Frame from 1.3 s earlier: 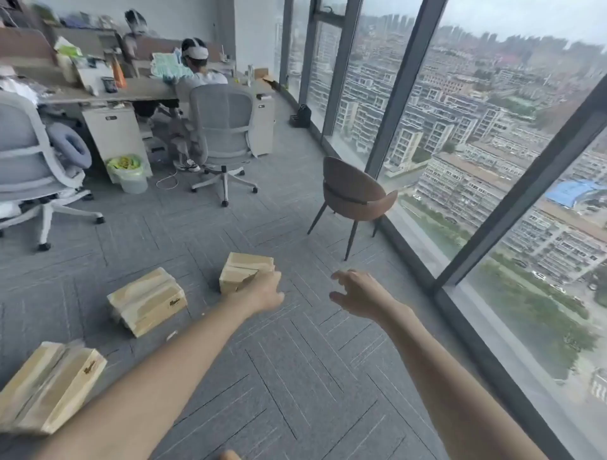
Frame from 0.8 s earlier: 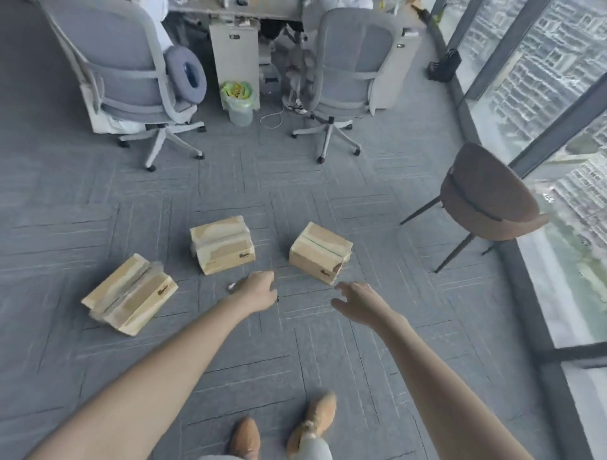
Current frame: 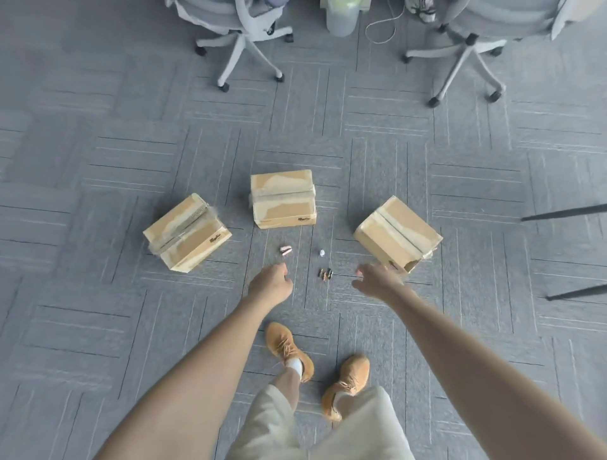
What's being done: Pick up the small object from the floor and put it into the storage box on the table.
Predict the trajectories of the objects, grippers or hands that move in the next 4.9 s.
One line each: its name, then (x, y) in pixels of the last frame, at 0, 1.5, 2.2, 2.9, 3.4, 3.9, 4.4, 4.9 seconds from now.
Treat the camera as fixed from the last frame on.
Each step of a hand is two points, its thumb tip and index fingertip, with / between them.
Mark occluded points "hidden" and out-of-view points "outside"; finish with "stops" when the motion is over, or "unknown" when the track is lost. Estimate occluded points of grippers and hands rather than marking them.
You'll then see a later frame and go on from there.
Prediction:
small pink stapler: (285, 250) (285, 250) (285, 250) (290, 249) (289, 256) (247, 273) (65, 380) outside
small white spray bottle: (322, 253) (322, 253) (322, 253) (318, 244) (312, 247) (274, 253) (87, 310) outside
left hand: (286, 278)/(285, 272) (287, 271)/(277, 262) (282, 261)/(280, 256) (290, 253)/(287, 245) (291, 259)/(287, 253) (252, 275)/(246, 272) (84, 376)/(71, 382) outside
right hand: (356, 282)/(359, 277) (318, 272)/(330, 268) (330, 265)/(329, 267) (319, 250)/(326, 253) (315, 253)/(321, 258) (280, 259)/(291, 265) (95, 316)/(127, 301) outside

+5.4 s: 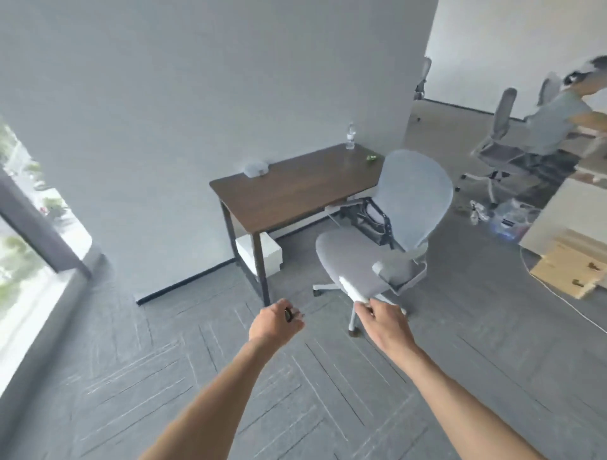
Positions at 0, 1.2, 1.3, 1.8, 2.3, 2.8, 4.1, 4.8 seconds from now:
small pink stapler: (295, 314) (232, 166) (234, 163) (244, 155) (252, 159) (247, 169) stops
small white spray bottle: (354, 292) (251, 151) (248, 148) (249, 149) (255, 153) (255, 159) (256, 166) (256, 166)
bunch of small batteries: hidden hidden hidden (257, 150) (258, 154) (258, 160) hidden (258, 167)
small black object: (287, 314) (227, 162) (229, 159) (238, 151) (248, 155) (245, 163) (244, 163) (249, 166)
left hand: (302, 320)/(294, 315) (232, 160)/(228, 162) (234, 155)/(234, 156) (243, 149)/(245, 146) (253, 151)/(251, 148) (246, 161)/(244, 161) stops
right hand: (359, 302)/(367, 327) (252, 150)/(258, 156) (250, 147)/(256, 152) (253, 148)/(258, 149) (253, 151)/(256, 153) (253, 159)/(257, 158) (258, 162)/(260, 165) (259, 161)/(256, 161)

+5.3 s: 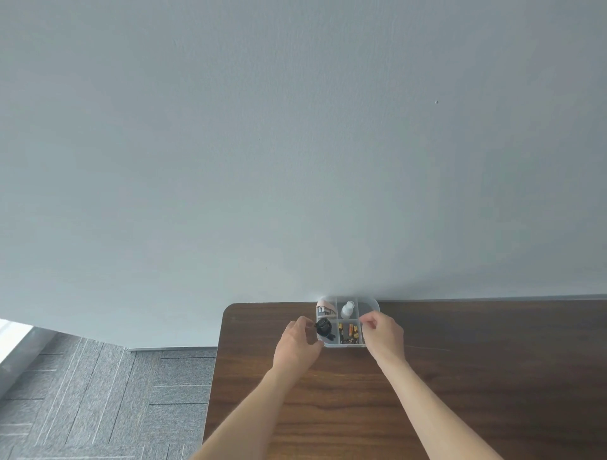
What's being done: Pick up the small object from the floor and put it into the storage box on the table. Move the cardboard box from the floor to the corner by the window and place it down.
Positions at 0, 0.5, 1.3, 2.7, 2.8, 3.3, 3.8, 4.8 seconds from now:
left hand: (321, 339)/(313, 324) (265, 401)/(256, 378) outside unknown
right hand: (371, 325)/(360, 321) (302, 381)/(300, 365) outside unknown

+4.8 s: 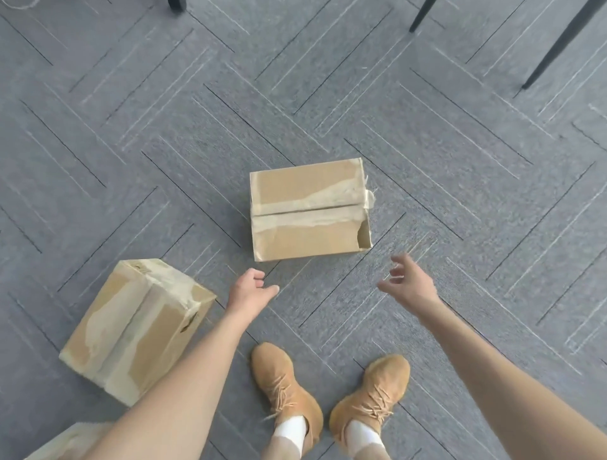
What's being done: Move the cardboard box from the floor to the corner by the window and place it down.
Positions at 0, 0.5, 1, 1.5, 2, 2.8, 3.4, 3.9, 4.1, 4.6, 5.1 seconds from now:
cardboard box with torn corner: (310, 210) (311, 208) (311, 209) (390, 141) hidden hidden hidden hidden hidden hidden hidden
left hand: (278, 287)/(264, 276) (286, 266)/(265, 261) (281, 260)/(270, 251) (311, 215)/(277, 180) unknown
right hand: (376, 284)/(390, 260) (345, 257)/(367, 226) (340, 253)/(349, 243) (477, 209)/(508, 169) unknown

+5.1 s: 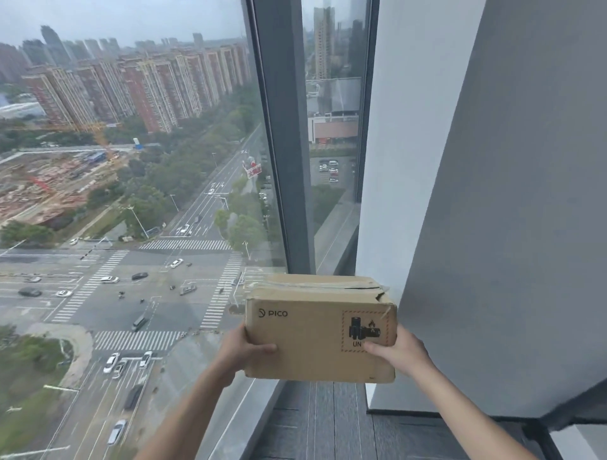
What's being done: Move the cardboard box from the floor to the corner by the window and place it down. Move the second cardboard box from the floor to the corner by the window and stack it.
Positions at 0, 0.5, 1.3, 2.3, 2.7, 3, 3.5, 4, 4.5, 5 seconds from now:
cardboard box with torn corner: (321, 328) (314, 322) (331, 361) (335, 353) (335, 353) (340, 354) (340, 354) (340, 354) hidden hidden
left hand: (279, 350)/(266, 331) (281, 333)/(273, 323) (311, 376)/(304, 364) (311, 374)/(305, 370) (311, 375)/(306, 370) (313, 384)/(306, 378) (338, 380)/(334, 375) (426, 450)/(429, 431) unknown
right hand: (363, 345)/(373, 326) (337, 334)/(348, 321) (347, 376)/(359, 368) (355, 378)/(357, 372) (356, 378)/(358, 372) (353, 390)/(363, 385) (368, 378)/(372, 371) outside unknown

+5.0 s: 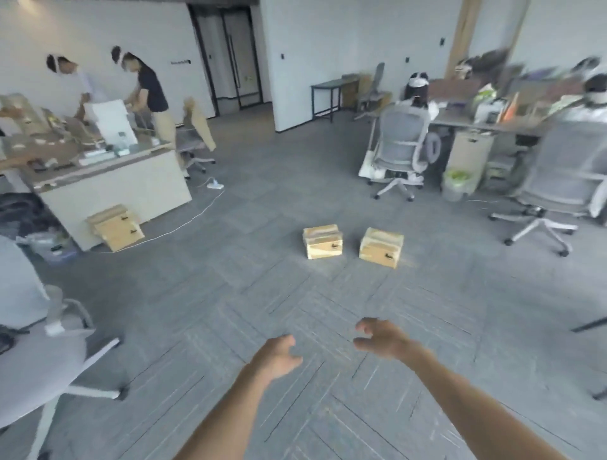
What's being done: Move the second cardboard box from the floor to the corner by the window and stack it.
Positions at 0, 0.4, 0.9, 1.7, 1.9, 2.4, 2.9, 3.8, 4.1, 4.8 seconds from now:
taped cardboard box: (381, 247) (381, 247) (381, 247) (381, 247) (381, 247) (381, 247) (383, 247) (382, 198) (381, 151) (326, 69)
left hand: (302, 358)/(293, 347) (358, 271)/(354, 268) (355, 215)/(352, 214) (379, 194)/(376, 195) (379, 207)/(375, 208) (367, 249)/(361, 248) (368, 254)/(361, 255) (370, 197)/(366, 195) (367, 146)/(361, 145) (326, 70)/(312, 68)
right hand: (356, 340)/(358, 326) (398, 261)/(401, 258) (385, 212)/(390, 214) (400, 195)/(403, 197) (396, 210)/(400, 213) (390, 253)/(396, 256) (386, 258)/(392, 262) (389, 194)/(397, 195) (389, 150)/(395, 144) (351, 68)/(352, 57)

